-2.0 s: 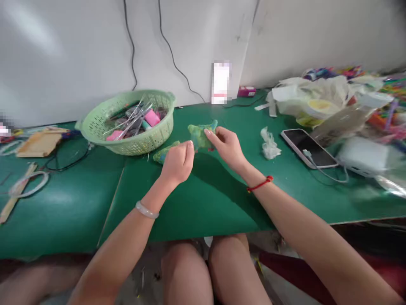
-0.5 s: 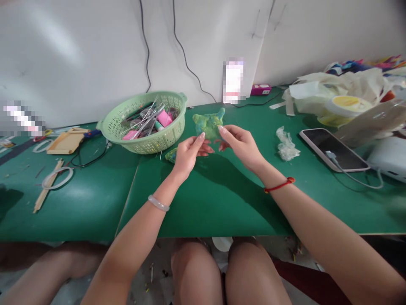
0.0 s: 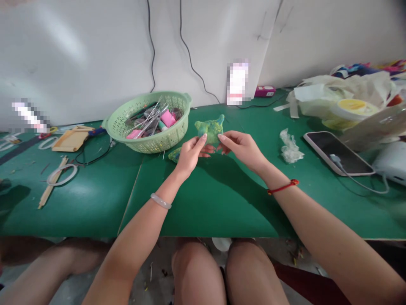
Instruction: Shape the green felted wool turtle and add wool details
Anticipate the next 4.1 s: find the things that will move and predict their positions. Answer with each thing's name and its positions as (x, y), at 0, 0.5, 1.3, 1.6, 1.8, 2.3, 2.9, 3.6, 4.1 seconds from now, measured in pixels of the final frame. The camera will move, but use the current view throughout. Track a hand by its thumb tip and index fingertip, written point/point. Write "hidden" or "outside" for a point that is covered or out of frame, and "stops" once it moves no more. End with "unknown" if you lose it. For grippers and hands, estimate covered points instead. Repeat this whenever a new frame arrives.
green felted wool turtle: (210, 130) (210, 131) (213, 125) (213, 124) (219, 128) (214, 129) (221, 136) stops
left hand: (209, 131)/(209, 144) (210, 131)/(209, 145) (205, 127)/(209, 143) (212, 131)/(211, 144) (214, 133)/(213, 146) (213, 130)/(208, 146) (222, 140)/(214, 146) stops
right hand: (217, 135)/(219, 144) (219, 144)/(230, 151) (221, 131)/(222, 141) (222, 129)/(222, 140) (222, 129)/(231, 145) (218, 135)/(224, 143) (223, 132)/(236, 144) (217, 136)/(229, 143) unknown

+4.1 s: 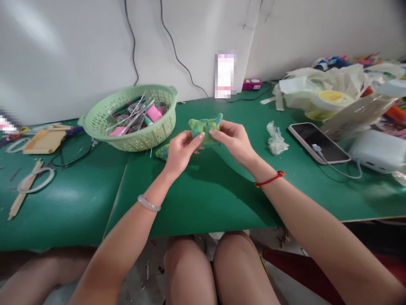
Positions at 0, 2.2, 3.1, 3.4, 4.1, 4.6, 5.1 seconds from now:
green felted wool turtle: (206, 130) (210, 135) (216, 139) (215, 140) (210, 135) (212, 135) (208, 131)
left hand: (209, 133)/(200, 141) (215, 138)/(204, 143) (218, 141)/(205, 149) (218, 140)/(202, 150) (212, 134)/(202, 141) (212, 135)/(204, 140) (207, 130)/(201, 136)

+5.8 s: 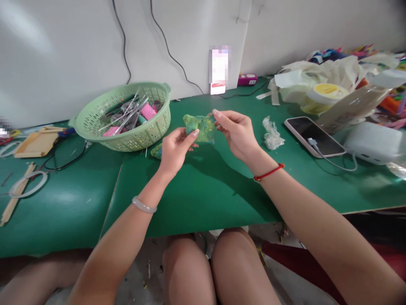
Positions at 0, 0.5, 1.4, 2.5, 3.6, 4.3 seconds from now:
green felted wool turtle: (201, 129) (200, 127) (197, 134) (194, 134) (194, 139) (194, 135)
left hand: (204, 130)/(195, 137) (202, 129)/(194, 133) (187, 119)/(187, 130) (184, 118)/(181, 133) (188, 136)/(194, 125) (185, 130)/(195, 115)
right hand: (212, 110)/(212, 119) (205, 119)/(207, 125) (189, 141)/(195, 138) (189, 141)/(196, 142) (195, 141)/(196, 145) (196, 137)/(198, 142)

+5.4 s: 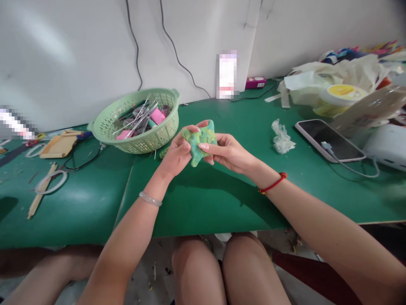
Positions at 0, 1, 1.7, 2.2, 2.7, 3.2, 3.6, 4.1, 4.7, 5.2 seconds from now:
green felted wool turtle: (199, 141) (197, 149) (198, 150) (195, 156) (196, 153) (194, 143) (194, 144) (194, 144) (197, 143) (197, 138)
left hand: (188, 141)/(199, 134) (194, 152)/(204, 136) (199, 154)/(205, 141) (186, 133)/(208, 142) (189, 132)/(191, 136) (183, 127)/(183, 131) (178, 122)/(181, 129) (173, 121)/(176, 129) (191, 132)/(189, 132) (192, 125)/(195, 135)
right hand: (199, 147)/(205, 151) (193, 161)/(203, 161) (194, 160)/(200, 159) (193, 169)/(199, 167) (195, 155)/(202, 155) (195, 149)/(204, 150) (195, 151)/(202, 150) (197, 152)/(205, 151) (199, 149)/(203, 148) (198, 144)/(205, 143)

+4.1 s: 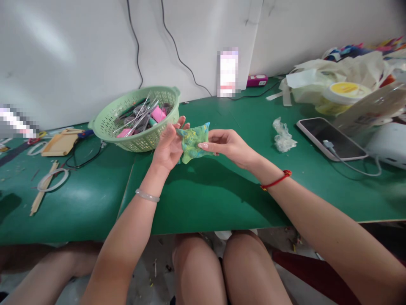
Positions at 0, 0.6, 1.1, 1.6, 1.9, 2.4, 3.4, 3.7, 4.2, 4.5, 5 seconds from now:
green felted wool turtle: (194, 142) (197, 141) (198, 136) (204, 141) (205, 141) (207, 142) (209, 147) (210, 149) (211, 146) stops
left hand: (174, 119)/(177, 127) (191, 130)/(190, 130) (192, 122)/(195, 133) (204, 129)/(201, 137) (204, 130)/(203, 136) (205, 130)/(203, 137) (204, 131)/(205, 141) (207, 133)/(208, 141) (208, 132)/(205, 143) (207, 131)/(202, 141) (208, 131)/(204, 138)
right hand: (197, 150)/(205, 149) (199, 146)/(203, 146) (198, 142)/(206, 141) (207, 128)/(213, 133) (208, 126)/(213, 132) (215, 117)/(212, 125) (218, 140)/(213, 132) (219, 141)/(217, 136) (229, 126)/(217, 125) (218, 136)/(214, 132) (214, 126)/(214, 125)

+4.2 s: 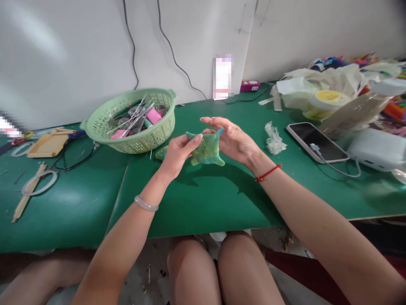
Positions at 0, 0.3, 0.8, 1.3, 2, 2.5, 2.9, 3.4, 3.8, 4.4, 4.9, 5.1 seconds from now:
green felted wool turtle: (207, 148) (206, 149) (204, 146) (201, 144) (200, 136) (199, 130) (198, 139) (199, 142) (201, 143) (202, 142) (205, 145) (203, 138)
left hand: (203, 135)/(201, 145) (203, 134)/(198, 144) (204, 134)/(199, 141) (204, 134)/(198, 140) (198, 130)/(195, 135) (190, 126)/(189, 131) (181, 119)/(186, 128) (187, 125)/(188, 131) (196, 131)/(191, 134) (189, 131)/(196, 127) (193, 137)/(193, 133) (189, 125)/(192, 129)
right hand: (223, 129)/(212, 128) (213, 139)/(210, 134) (210, 129)/(210, 128) (204, 130)/(206, 132) (209, 118)/(206, 131) (212, 111)/(210, 134) (204, 125)/(211, 139) (204, 129)/(214, 142) (203, 131)/(213, 143) (207, 126)/(214, 140) (209, 126)/(210, 139) (210, 123)/(214, 138)

